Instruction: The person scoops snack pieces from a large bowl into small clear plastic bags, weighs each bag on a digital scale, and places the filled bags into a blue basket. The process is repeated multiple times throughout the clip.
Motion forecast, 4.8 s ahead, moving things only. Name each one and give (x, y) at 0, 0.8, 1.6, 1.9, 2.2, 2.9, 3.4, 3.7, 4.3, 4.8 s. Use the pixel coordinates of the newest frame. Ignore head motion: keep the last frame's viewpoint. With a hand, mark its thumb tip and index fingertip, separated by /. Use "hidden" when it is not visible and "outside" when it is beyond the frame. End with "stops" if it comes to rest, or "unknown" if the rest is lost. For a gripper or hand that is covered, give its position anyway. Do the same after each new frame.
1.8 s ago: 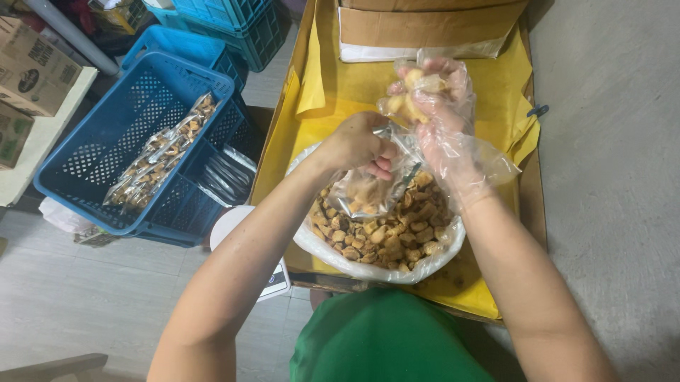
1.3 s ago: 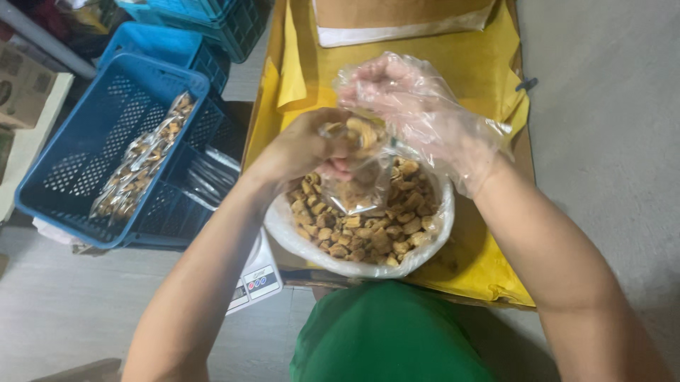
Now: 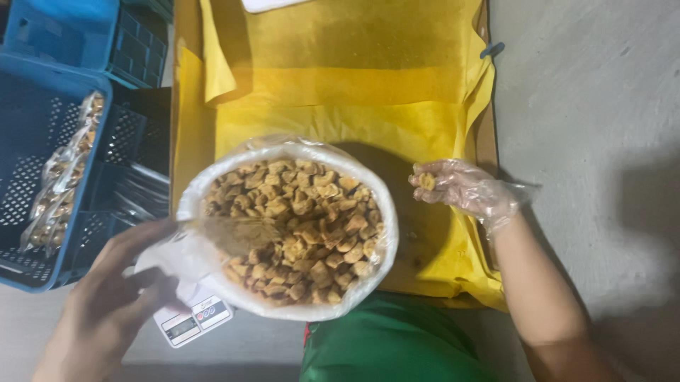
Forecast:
clear plastic pouch with snacks: (202, 246) (160, 246) (185, 258) (255, 257) (256, 247) (229, 252) (185, 273) (184, 265) (183, 248) (261, 239)
handful of golden snack pieces: hidden hidden (287, 227) (250, 189) (253, 200) hidden hidden hidden hidden hidden
handful of golden snack pieces: hidden hidden hidden hidden hidden hidden hidden hidden (288, 229) (177, 249)
left hand: (169, 286)/(166, 233) (130, 262)/(149, 199) (155, 277)/(167, 200) (249, 259)/(252, 193) (258, 243)/(257, 179) (209, 244)/(221, 199) (158, 277)/(178, 226) (144, 271)/(161, 214) (152, 259)/(164, 195) (233, 231)/(247, 179)
right hand: (447, 178)/(422, 172) (286, 243)/(281, 213) (270, 204)/(263, 177) (257, 168)/(240, 135) (255, 164)/(254, 125) (207, 241)/(201, 202) (320, 242)/(318, 224) (300, 223)/(303, 214) (281, 243)/(274, 225) (128, 267)/(134, 216)

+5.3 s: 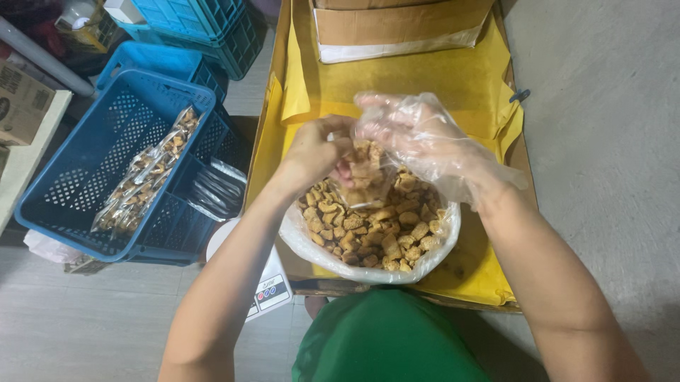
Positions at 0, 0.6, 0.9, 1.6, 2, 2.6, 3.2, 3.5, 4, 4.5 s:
clear plastic pouch with snacks: (361, 170) (326, 148) (280, 164) (201, 244) (193, 240) (193, 240) (203, 235) stops
left hand: (347, 149)/(353, 127) (303, 138)/(315, 103) (240, 158)/(255, 124) (169, 249)/(164, 227) (144, 251)/(126, 243) (166, 231)/(159, 230) (179, 223)/(163, 225) (173, 221)/(164, 221) (182, 224)/(168, 222) (194, 230)/(174, 227)
right hand: (367, 136)/(355, 116) (400, 167)/(392, 162) (379, 202)/(370, 190) (364, 214)/(361, 201) (369, 214)/(365, 200) (370, 211)/(368, 198) (370, 206)/(368, 193) (371, 207)/(368, 192) (379, 198)/(376, 186) (382, 199)/(380, 187)

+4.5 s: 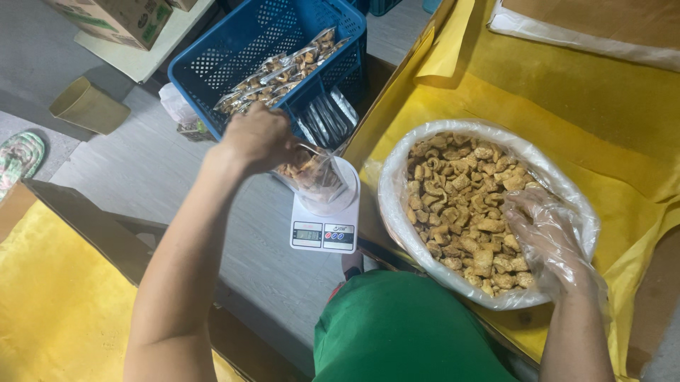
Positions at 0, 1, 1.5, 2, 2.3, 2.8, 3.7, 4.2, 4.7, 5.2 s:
clear plastic pouch with snacks: (312, 173) (310, 174) (315, 171) (311, 173) (312, 182) (317, 176) (452, 270) (445, 277) (448, 281) (444, 273)
left hand: (305, 163)/(288, 152) (398, 189)/(405, 170) (307, 137)/(304, 110) (293, 177)/(285, 131) (306, 186)/(299, 164) (305, 192)/(304, 169) (458, 217)/(464, 205) (461, 234)/(466, 214) (456, 235)/(454, 224) (455, 215)/(452, 204)
right hand: (506, 212)/(507, 196) (526, 217)/(510, 193) (610, 331)/(611, 326) (514, 203)/(515, 192) (482, 207)/(485, 192) (482, 210)/(483, 198) (507, 206)/(486, 176) (484, 231)/(472, 196) (489, 237)/(478, 198) (476, 219)/(473, 192)

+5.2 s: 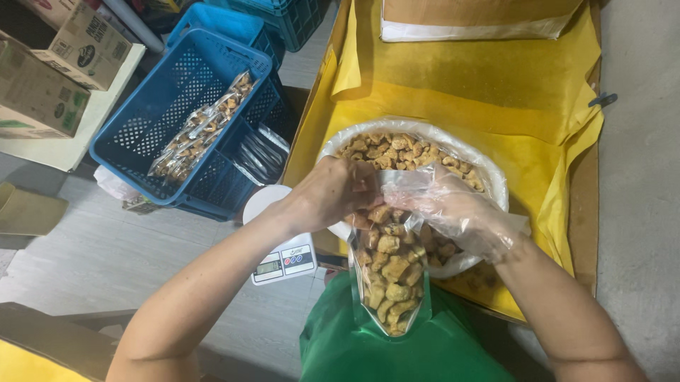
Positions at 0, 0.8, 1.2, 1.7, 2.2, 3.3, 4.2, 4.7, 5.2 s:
clear plastic pouch with snacks: (390, 255) (394, 260) (389, 254) (313, 193) (127, 82) (211, 93) (188, 98) hidden hidden
empty clear pouch with silver back: hidden hidden hidden hidden hidden hidden (265, 178) (238, 140) (400, 216)
left hand: (378, 198)/(375, 190) (381, 208)/(369, 205) (333, 211)/(333, 185) (274, 159)/(285, 152) (113, 79)/(115, 62) (224, 98)/(220, 87) (267, 180)/(267, 180) (247, 152)/(253, 142) (440, 244)/(442, 242)
right hand: (398, 197)/(394, 176) (425, 196)/(438, 162) (414, 191)/(416, 180) (409, 180)/(406, 159) (350, 167)/(363, 150) (231, 98)/(219, 89) (255, 166)/(264, 160) (279, 145)/(296, 111) (439, 88)/(495, 66)

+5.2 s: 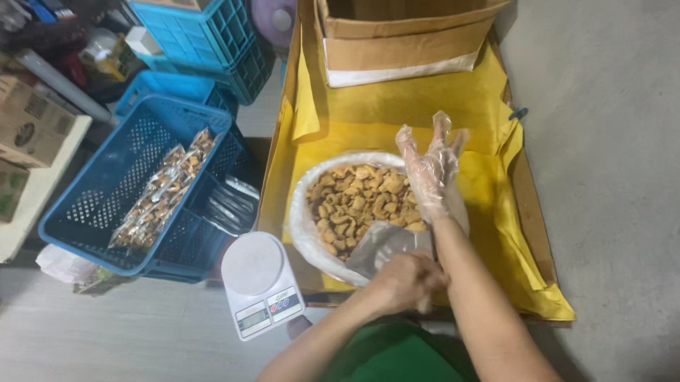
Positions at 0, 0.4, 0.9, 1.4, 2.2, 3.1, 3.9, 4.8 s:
empty clear pouch with silver back: (387, 248) (411, 211) (363, 190) (382, 208) (392, 195) (388, 202) (422, 168) (408, 204)
left hand: (426, 267)/(427, 265) (420, 208)/(414, 220) (385, 196)/(367, 207) (399, 214)/(396, 223) (412, 232)/(406, 231) (400, 232)/(408, 216) (384, 220)/(356, 182) (332, 199)/(339, 184)
right hand: (399, 137)/(438, 115) (396, 156)/(420, 125) (383, 173)/(388, 134) (395, 199)/(380, 165) (425, 224)/(415, 221) (417, 227)/(412, 222) (407, 207)/(402, 179) (458, 236)/(453, 213)

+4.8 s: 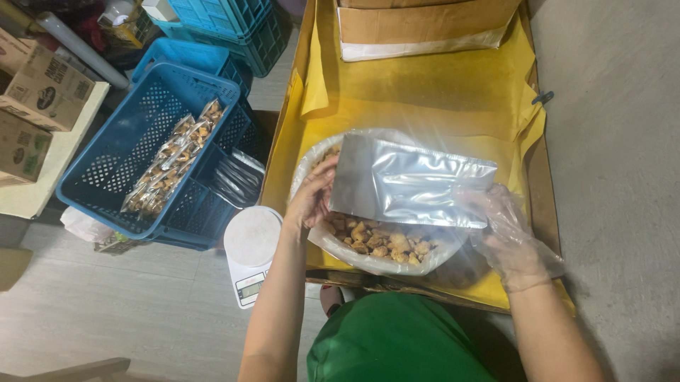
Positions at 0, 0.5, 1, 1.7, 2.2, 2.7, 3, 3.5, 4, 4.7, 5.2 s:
empty clear pouch with silver back: (409, 183) (402, 191) (405, 188) (400, 174) (336, 146) (322, 152) (324, 149) (323, 150) (314, 172) (314, 162) (318, 163)
left hand: (331, 173)/(340, 158) (353, 181)/(341, 148) (353, 170)/(346, 167) (356, 169)/(360, 158) (300, 158)/(332, 129) (278, 158)/(302, 131) (279, 156)/(303, 130) (280, 153)/(303, 126) (280, 161)/(299, 149) (284, 160)/(311, 131) (284, 164)/(311, 125)
right hand: (458, 218)/(455, 194) (473, 212)/(458, 187) (457, 219)/(446, 195) (413, 171)/(402, 167) (401, 253)/(390, 193) (362, 219)/(360, 215) (359, 243)/(345, 221) (321, 241)/(313, 213) (384, 193)/(396, 155) (368, 221)/(360, 201) (385, 219)/(367, 196)

